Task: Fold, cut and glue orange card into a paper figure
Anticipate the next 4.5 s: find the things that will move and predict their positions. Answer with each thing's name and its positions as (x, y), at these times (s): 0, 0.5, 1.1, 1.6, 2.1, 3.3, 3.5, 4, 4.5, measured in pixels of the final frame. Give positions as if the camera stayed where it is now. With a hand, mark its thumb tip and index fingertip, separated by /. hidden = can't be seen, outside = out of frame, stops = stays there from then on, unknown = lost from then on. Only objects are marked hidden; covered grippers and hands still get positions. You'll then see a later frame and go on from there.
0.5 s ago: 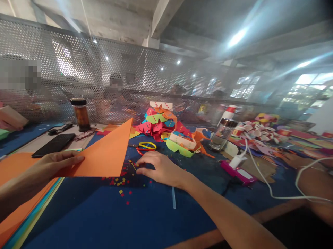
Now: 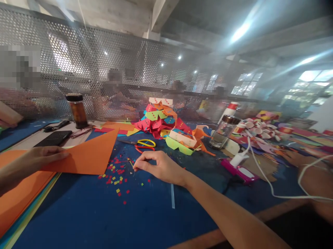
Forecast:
left hand: (75, 152)/(71, 154) (71, 152)/(70, 148) (134, 178)/(137, 173) (130, 172)/(128, 177) (128, 167)/(126, 170) (129, 163)/(126, 169) (129, 164)/(126, 169) (130, 165)/(126, 172) (132, 171)/(128, 175)
right hand: (136, 163)/(135, 171) (134, 167)/(135, 171) (131, 177)/(131, 180) (131, 171)/(133, 175) (136, 162)/(135, 167) (139, 155)/(136, 159) (138, 157)/(134, 159) (131, 167)/(131, 165) (130, 171)/(130, 170)

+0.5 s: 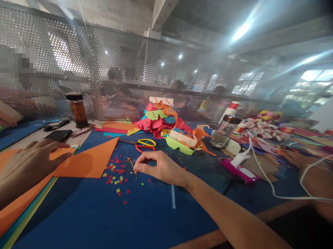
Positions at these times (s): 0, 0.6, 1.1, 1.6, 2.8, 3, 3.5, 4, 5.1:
left hand: (71, 151)/(69, 148) (134, 178)/(137, 173) (130, 172)/(128, 177) (129, 167)/(126, 170) (129, 163)/(126, 169) (129, 164)/(126, 169) (130, 165)/(126, 172) (133, 171)/(128, 175) (121, 141)/(121, 137)
right hand: (134, 167)/(135, 171) (131, 177)/(131, 180) (131, 171)/(133, 175) (136, 162)/(135, 167) (139, 155)/(136, 159) (138, 157)/(134, 159) (131, 167)/(131, 165) (130, 171)/(130, 170) (140, 157)/(136, 161)

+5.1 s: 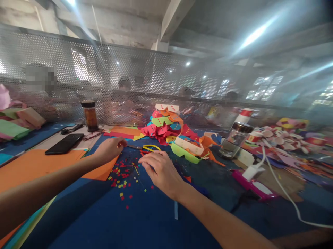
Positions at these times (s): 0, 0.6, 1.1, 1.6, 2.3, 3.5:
folded orange card triangle: (100, 168) (100, 166) (90, 150) (71, 127) (96, 180) (89, 177)
red and yellow scissors: (148, 149) (148, 149) (148, 149) (148, 149) (144, 149) (155, 160)
left hand: (127, 145)/(127, 142) (114, 147)/(113, 142) (100, 127)/(98, 128) (69, 107)/(67, 103) (106, 205)/(103, 215) (97, 184)/(100, 186)
right hand: (143, 162)/(139, 166) (142, 162)/(140, 166) (143, 161)/(141, 164) (147, 157)/(144, 157) (146, 151)/(147, 146) (146, 164)/(151, 160)

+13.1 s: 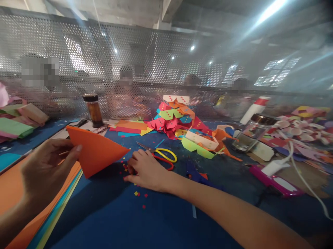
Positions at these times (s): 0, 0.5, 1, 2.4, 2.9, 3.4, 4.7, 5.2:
folded orange card triangle: (96, 150) (96, 150) (97, 151) hidden hidden (96, 151) hidden (120, 198)
right hand: (125, 178)/(132, 170) (131, 170)/(138, 165) (135, 186)/(144, 175) (142, 180)/(151, 172) (134, 176)/(144, 167) (130, 168)/(138, 162) (162, 159)/(163, 153) (163, 156)/(164, 151)

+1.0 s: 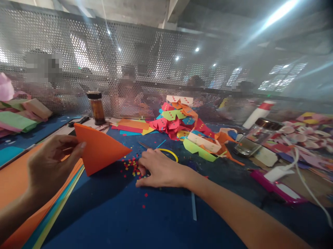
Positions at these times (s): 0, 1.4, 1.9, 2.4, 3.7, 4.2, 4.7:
folded orange card triangle: (99, 148) hidden hidden (99, 149) hidden (121, 196) (120, 200)
red and yellow scissors: (164, 154) (164, 154) (164, 154) (164, 154) (163, 158) (166, 157) (165, 162)
right hand: (136, 185)/(145, 175) (143, 180)/(152, 172) (135, 175)/(145, 167) (131, 166)/(139, 161) (163, 160)/(164, 153) (164, 156)/(166, 151) (155, 160)/(158, 152)

